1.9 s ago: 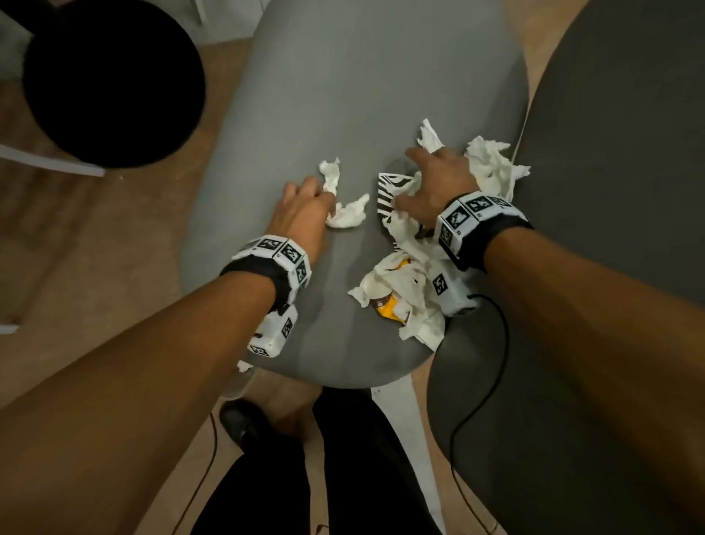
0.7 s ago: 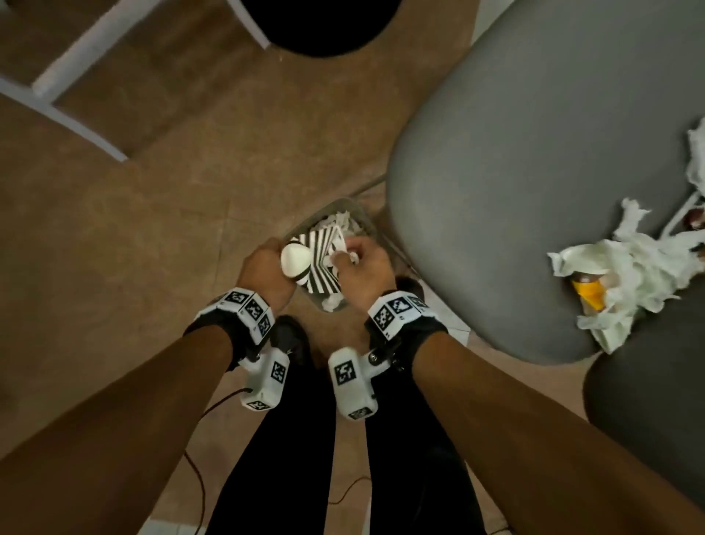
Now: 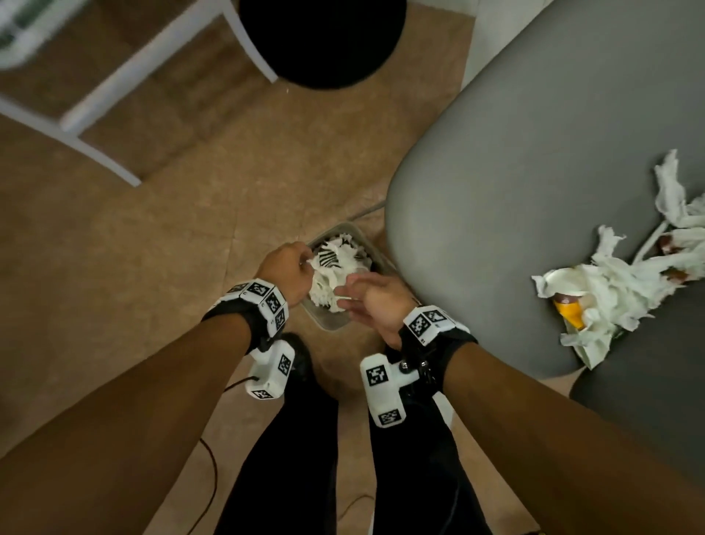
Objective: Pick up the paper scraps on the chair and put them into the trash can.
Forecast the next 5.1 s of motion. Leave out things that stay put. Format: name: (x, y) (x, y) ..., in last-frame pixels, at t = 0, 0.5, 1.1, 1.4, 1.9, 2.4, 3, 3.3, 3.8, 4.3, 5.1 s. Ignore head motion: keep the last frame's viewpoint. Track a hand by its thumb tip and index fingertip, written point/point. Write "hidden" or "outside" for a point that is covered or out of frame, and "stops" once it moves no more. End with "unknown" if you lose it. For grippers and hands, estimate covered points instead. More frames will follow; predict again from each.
large crumpled tissue with red wrapper: (681, 215) (681, 215) (633, 220) (622, 196) (512, 191) (341, 281) (331, 266) (367, 270) hidden hidden hidden
crumpled white tissue wad: (566, 282) (566, 282) (599, 260) (578, 219) (457, 233) (301, 279) (312, 273) (348, 282) hidden hidden hidden
crushed orange paper cup: (569, 311) (569, 311) (569, 311) (569, 311) (569, 311) (569, 311) (569, 311) (569, 311) (545, 241) (535, 240) (524, 239)
white tissue with plastic fork: (626, 278) (626, 278) (626, 278) (626, 278) (626, 278) (626, 278) (626, 278) (626, 278) (605, 249) (581, 240) (606, 210)
left hand: (308, 263)/(311, 255) (522, 233)/(526, 230) (574, 260)/(581, 253) (545, 217)/(557, 212) (433, 218)/(444, 219) (296, 286)/(302, 281) (314, 278)/(307, 255) (358, 201)/(359, 195) (515, 289)/(563, 252) (516, 272)/(527, 255) (514, 238)/(502, 225)
right hand: (348, 290)/(343, 283) (621, 201)/(605, 198) (660, 226)/(692, 209) (673, 191)/(661, 184) (514, 183)/(528, 174) (338, 272)/(344, 268) (329, 262)/(345, 251) (376, 205)/(374, 190) (571, 286)/(611, 230) (567, 259)/(588, 233) (604, 223)/(604, 229)

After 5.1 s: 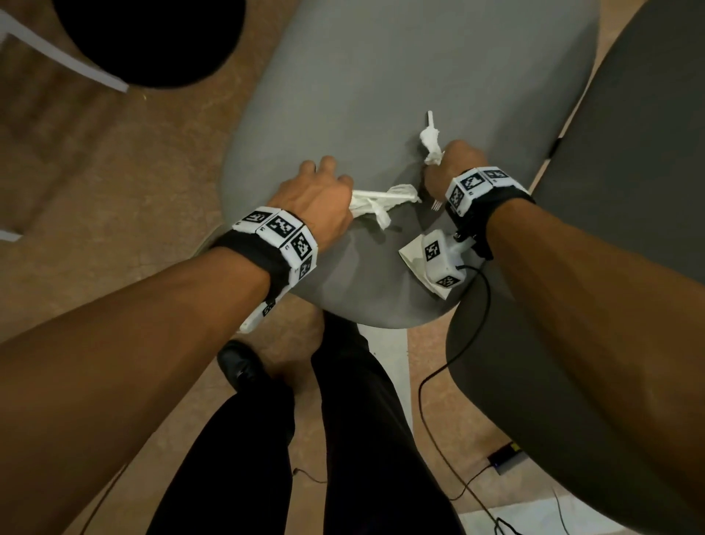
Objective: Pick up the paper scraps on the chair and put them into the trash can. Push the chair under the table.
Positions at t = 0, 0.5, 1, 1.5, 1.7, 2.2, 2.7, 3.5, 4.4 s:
crushed orange paper cup: (350, 202) (354, 227) (343, 235) (174, 337) (216, 328) (225, 304) (235, 305) (250, 306) (250, 306)
white tissue with plastic fork: (432, 149) (418, 223) (421, 218) (240, 293) (268, 293) (241, 246) (253, 258) (236, 277) (236, 277)
flattened white paper cup: (419, 263) (413, 269) (407, 276) (216, 344) (241, 331) (227, 285) hidden hidden hidden
left hand: (342, 203)/(333, 192) (343, 232)/(346, 223) (339, 241)/(336, 228) (174, 304)/(181, 310) (209, 300)/(214, 300) (198, 288)/(205, 266) (201, 297)/(208, 282) (93, 426)/(107, 412) outside
right hand: (437, 162)/(444, 166) (408, 255)/(424, 239) (389, 261)/(417, 246) (198, 340)/(223, 326) (234, 321)/(253, 316) (230, 293)/(235, 254) (243, 287)/(243, 273) (318, 413)/(316, 403) outside

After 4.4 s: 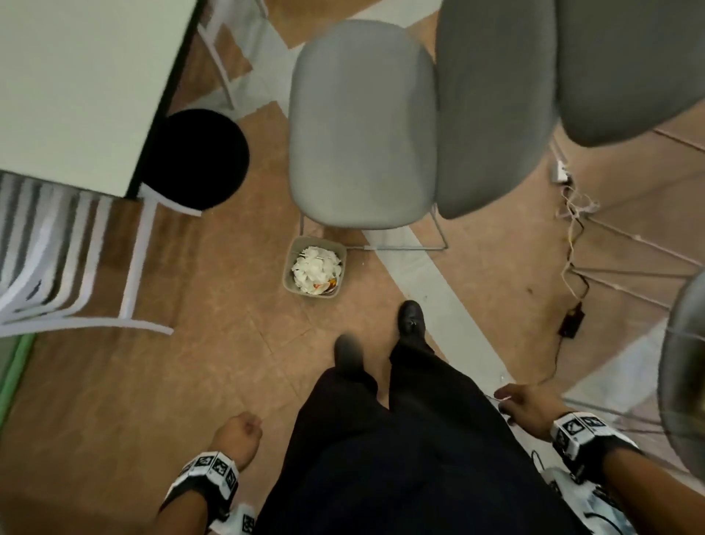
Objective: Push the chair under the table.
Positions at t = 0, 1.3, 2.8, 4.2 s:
grey padded chair: (419, 127) (566, 65) outside outside
left hand: (256, 432)/(262, 431) (703, 30)/(671, 44) outside outside
right hand: (502, 409)/(492, 403) (698, 271)/(700, 275) outside outside

